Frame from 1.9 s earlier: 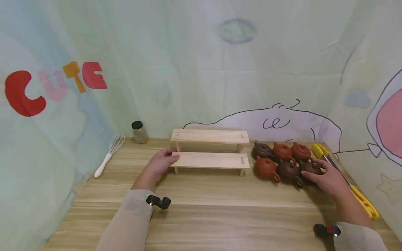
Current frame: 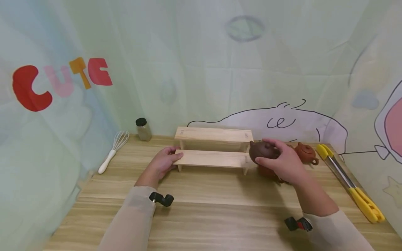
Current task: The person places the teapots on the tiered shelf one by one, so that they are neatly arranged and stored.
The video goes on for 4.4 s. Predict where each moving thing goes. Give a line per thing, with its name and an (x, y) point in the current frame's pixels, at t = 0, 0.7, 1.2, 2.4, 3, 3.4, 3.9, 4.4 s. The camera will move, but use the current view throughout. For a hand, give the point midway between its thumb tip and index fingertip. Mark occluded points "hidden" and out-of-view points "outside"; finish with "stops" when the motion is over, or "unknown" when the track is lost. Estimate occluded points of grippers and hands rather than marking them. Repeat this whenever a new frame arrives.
dark brown clay teapot: (263, 151) (210, 131) (198, 126) stops
right hand: (250, 148) (198, 128) (188, 122) (236, 146) (280, 155) (285, 160) (284, 167) (283, 168)

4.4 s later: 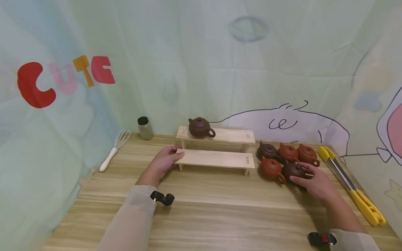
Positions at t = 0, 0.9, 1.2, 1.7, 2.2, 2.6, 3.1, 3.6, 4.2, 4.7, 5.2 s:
dark brown clay teapot: (294, 172) (260, 145) (242, 136) (227, 129) (222, 127) stops
right hand: (284, 169) (251, 142) (234, 133) (219, 126) (213, 124) (215, 123) (231, 132) (257, 146) (265, 156) (263, 162) (262, 166)

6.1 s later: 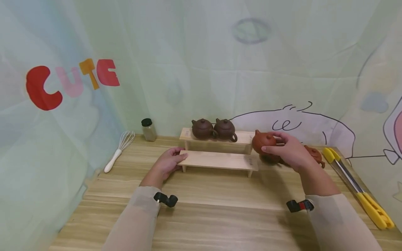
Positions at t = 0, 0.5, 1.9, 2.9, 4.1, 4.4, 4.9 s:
red clay teapot: (264, 143) (251, 131) (247, 131) stops
right hand: (255, 141) (242, 128) (267, 139) (309, 153) (303, 152) (309, 148) (301, 146)

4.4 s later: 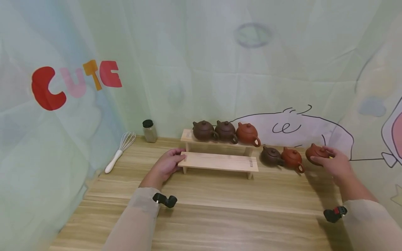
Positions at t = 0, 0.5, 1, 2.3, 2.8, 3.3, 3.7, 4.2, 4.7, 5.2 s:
red clay teapot: (317, 155) (310, 153) (266, 162) (202, 155) stops
right hand: (309, 150) (300, 149) (256, 158) (193, 153) (191, 153) (211, 157) (246, 160) (279, 160) (287, 153) (283, 153)

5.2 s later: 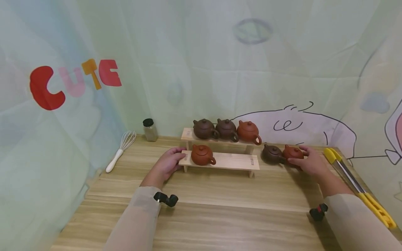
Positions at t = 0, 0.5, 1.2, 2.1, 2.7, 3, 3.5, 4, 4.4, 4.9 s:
red clay teapot: (293, 155) (295, 155) (291, 155) (242, 163) (227, 156) stops
right hand: (284, 152) (285, 152) (279, 153) (234, 161) (219, 154) (215, 153) (219, 154) (245, 159) (269, 155) (276, 147)

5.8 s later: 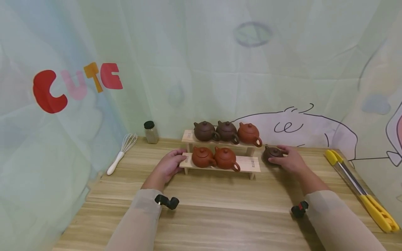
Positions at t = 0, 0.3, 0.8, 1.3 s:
dark brown clay teapot: (273, 155) (273, 156) (272, 159) (255, 161)
right hand: (264, 152) (264, 152) (262, 155) (246, 158)

